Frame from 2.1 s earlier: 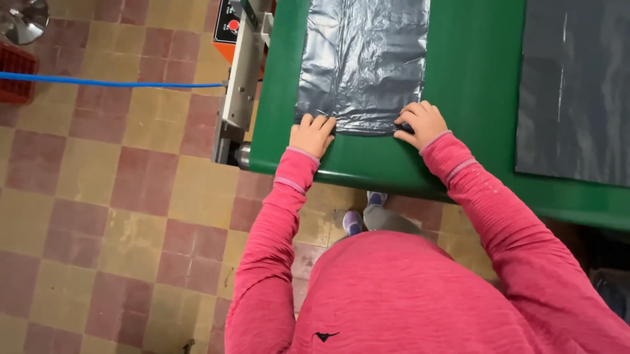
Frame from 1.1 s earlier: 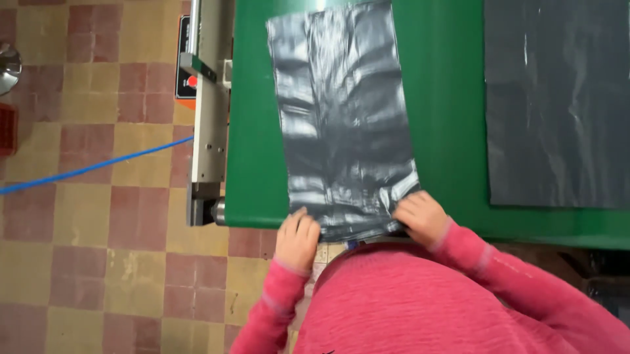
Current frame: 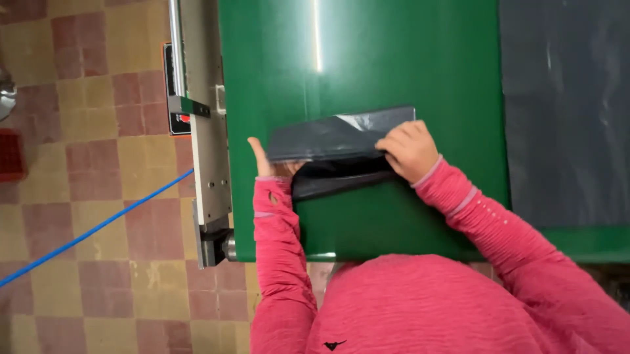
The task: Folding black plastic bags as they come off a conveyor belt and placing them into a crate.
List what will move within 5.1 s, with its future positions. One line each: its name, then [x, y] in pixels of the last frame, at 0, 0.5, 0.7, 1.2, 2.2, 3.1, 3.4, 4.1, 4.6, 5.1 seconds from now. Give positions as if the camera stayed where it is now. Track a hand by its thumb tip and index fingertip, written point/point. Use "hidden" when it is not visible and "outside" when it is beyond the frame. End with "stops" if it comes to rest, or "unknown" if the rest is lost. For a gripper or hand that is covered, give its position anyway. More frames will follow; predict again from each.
black plastic bag: [340, 149] [377, 132] [393, 143] [405, 120] [385, 116] [385, 116] [385, 116] [385, 116] [385, 116] hidden
black plastic bag: [569, 108] [569, 108] [569, 108] [569, 108] outside [607, 25] outside outside outside [425, 130]
left hand: [256, 131]/[300, 126] [332, 185]/[328, 180] [365, 177]/[362, 173] [394, 114]/[371, 112] [531, 109]/[525, 107] [452, 14]/[495, 15] [536, 48]/[491, 28] [570, 49]/[545, 69] [626, 104]/[606, 98] [401, 105]/[379, 103]
right hand: [388, 147]/[380, 141] [361, 198]/[350, 168] [381, 198]/[368, 190] [447, 144]/[442, 133] outside outside outside [603, 115]/[603, 100] [617, 138]/outside [438, 131]/[452, 108]

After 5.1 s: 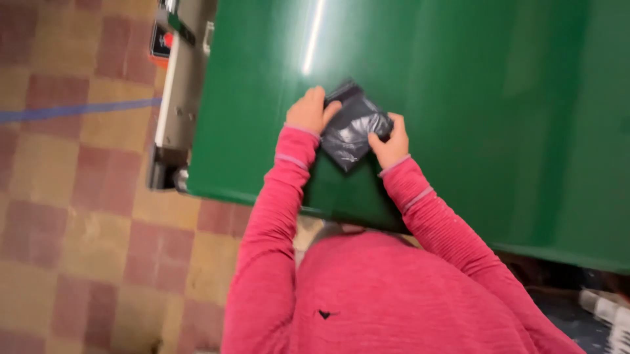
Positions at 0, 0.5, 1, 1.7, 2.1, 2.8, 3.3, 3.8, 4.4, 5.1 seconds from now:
black plastic bag: [352, 126] [366, 152] [550, 309] hidden hidden hidden hidden hidden hidden hidden
stack of folded black bags: hidden hidden [625, 342] [555, 333] [538, 329] outside outside outside outside hidden
black plastic bag: hidden hidden hidden hidden [392, 117] [392, 117] [392, 117] [392, 117] [392, 117] [309, 199]
left hand: [338, 104]/[319, 100] [367, 131]/[363, 119] [578, 312]/[607, 299] [553, 310]/[549, 279] [543, 313]/[527, 284] outside [586, 350]/[583, 343] [595, 348]/[593, 337] outside [283, 254]/[291, 237]
right hand: [370, 137]/[385, 118] [373, 138]/[392, 103] [573, 331]/[592, 333] [545, 342]/[537, 343] [525, 337]/[523, 334] outside outside outside outside [329, 297]/[343, 249]

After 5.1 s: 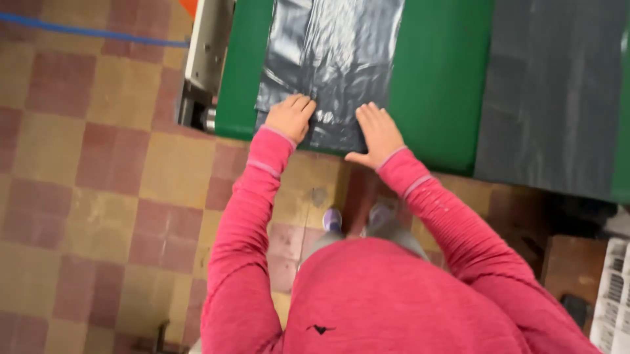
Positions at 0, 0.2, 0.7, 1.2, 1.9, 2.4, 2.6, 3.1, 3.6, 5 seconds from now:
black plastic bag: [330, 64] [308, 71] [280, 54] [318, 81] [338, 74] [370, 66] [392, 68] [402, 77] [371, 80] [371, 80]
black plastic bag: [551, 93] [551, 93] [551, 93] [551, 93] [551, 93] [551, 93] [551, 93] [551, 93] [572, 53] [600, 19]
left hand: [306, 121]/[313, 103] [288, 115]/[287, 114] [256, 155]/[258, 132] [253, 86]/[252, 78] [296, 39]/[321, 53] [319, 91]/[296, 49] [330, 102]/[329, 98] [382, 46]/[366, 56] [458, 172]/[488, 130] outside
right hand: [347, 157]/[361, 107] [332, 155]/[339, 111] [313, 151]/[306, 135] [375, 79]/[378, 70] [364, 12]/outside [414, 100]/[412, 82] [360, 119]/[357, 87] [421, 95]/[419, 85] [519, 188]/[550, 143] outside

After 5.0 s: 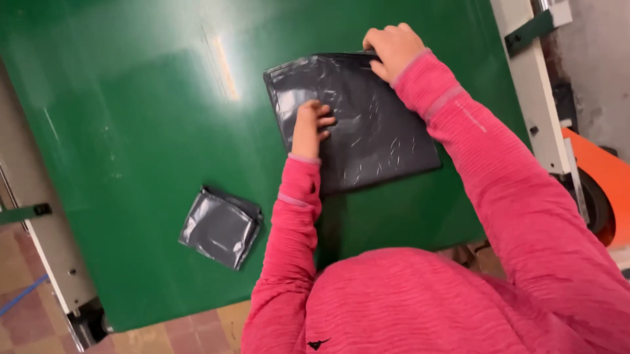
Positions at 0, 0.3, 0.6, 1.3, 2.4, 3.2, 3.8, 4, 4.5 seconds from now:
black plastic bag: [220, 227] [220, 227] [220, 227] [253, 190] [299, 240] [275, 212] [259, 221] stops
black plastic bag: [356, 123] [356, 131] [370, 142] [367, 167] [470, 91] [370, 200] [383, 169] [379, 170] [371, 206]
left hand: [318, 109]/[313, 98] [262, 124]/[295, 120] [330, 185]/[325, 165] [228, 189]/[214, 178] [266, 259]/[266, 245] [278, 189]/[279, 178] [351, 161]/[337, 158] [350, 149]/[337, 151] [375, 187]/[363, 183]
right hand: [374, 67]/[372, 52] [405, 150]/[400, 147] [399, 166]/[391, 152] [364, 199]/[342, 179] [528, 50]/[507, 6] [374, 226]/[352, 219] [403, 155]/[384, 156] [405, 167]/[392, 158] [407, 189]/[432, 164]

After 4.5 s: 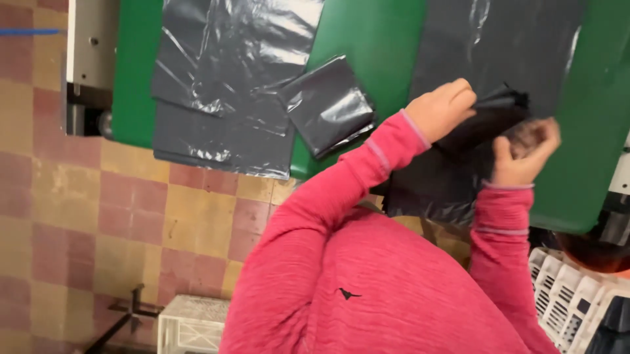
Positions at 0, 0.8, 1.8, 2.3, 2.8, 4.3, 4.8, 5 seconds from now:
black plastic bag: [482, 123] [338, 131] [418, 150] stops
black plastic bag: [231, 79] [222, 125] [191, 82] [231, 54] [258, 56] [272, 109] [276, 114] [276, 125]
left hand: [474, 116]/[467, 104] [198, 135]/[200, 126] [162, 139]/[162, 112] [166, 30]/[157, 15] [223, 18]/outside [117, 17]/outside [225, 162]/[222, 160] [254, 187]/[251, 181]
right hand: [497, 137]/[541, 121] [341, 143]/[366, 133] [236, 147]/[220, 126] [297, 30]/[301, 24] outside [248, 151]/[236, 120] [249, 169]/[239, 140] [251, 184]/[244, 159]

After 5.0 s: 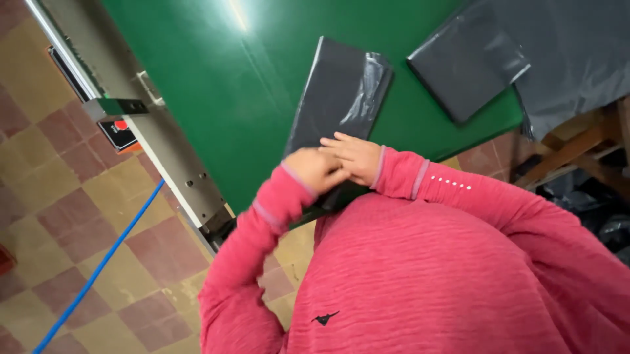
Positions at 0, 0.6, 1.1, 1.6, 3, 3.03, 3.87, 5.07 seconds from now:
black plastic bag: [337, 108] [375, 77] [608, 25] [627, 6] [370, 12] stops
black plastic bag: [571, 54] [571, 54] [571, 54] [571, 54] outside outside outside outside
left hand: [346, 173]/[340, 171] [359, 66]/[341, 71] [582, 21]/outside outside [585, 66]/[607, 42] [575, 54]/[589, 31] outside [463, 2]/outside
right hand: [340, 175]/[324, 153] [403, 95]/[393, 93] [575, 62]/[615, 28] [613, 28]/outside outside outside outside [558, 8]/outside

